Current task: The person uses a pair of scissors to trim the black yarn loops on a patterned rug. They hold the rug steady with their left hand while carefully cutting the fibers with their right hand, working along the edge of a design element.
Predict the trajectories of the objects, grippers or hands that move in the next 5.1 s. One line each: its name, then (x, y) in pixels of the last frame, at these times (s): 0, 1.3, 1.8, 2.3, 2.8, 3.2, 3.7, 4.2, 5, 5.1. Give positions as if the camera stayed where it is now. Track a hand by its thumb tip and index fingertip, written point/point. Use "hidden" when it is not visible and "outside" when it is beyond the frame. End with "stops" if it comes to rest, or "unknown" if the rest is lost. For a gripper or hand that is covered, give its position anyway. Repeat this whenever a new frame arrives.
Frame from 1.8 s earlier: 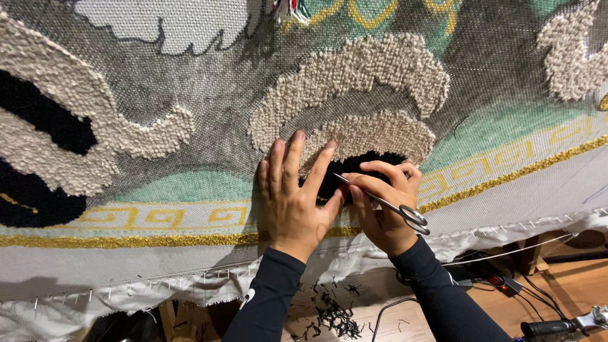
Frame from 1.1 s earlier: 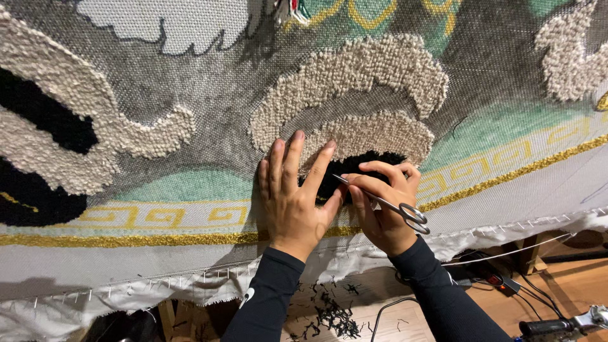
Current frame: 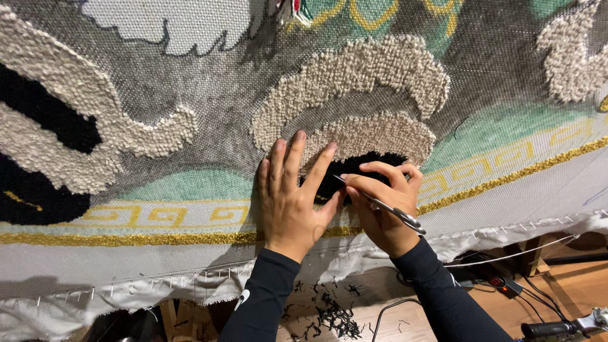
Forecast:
small metal scissors: (382, 205) (378, 205) (375, 206) (370, 207) (374, 204) (373, 204) (375, 199) (368, 203) stops
left hand: (340, 191)/(331, 149) (314, 187)/(325, 149) stops
right hand: (350, 187)/(348, 181) (345, 186)/(345, 180) (343, 187)/(343, 182) (336, 185)/(338, 179) (343, 186)/(343, 181) (340, 185)/(340, 179) (341, 183)/(341, 175) (338, 181)/(340, 178) (334, 183)/(336, 177) (335, 183)/(337, 174)

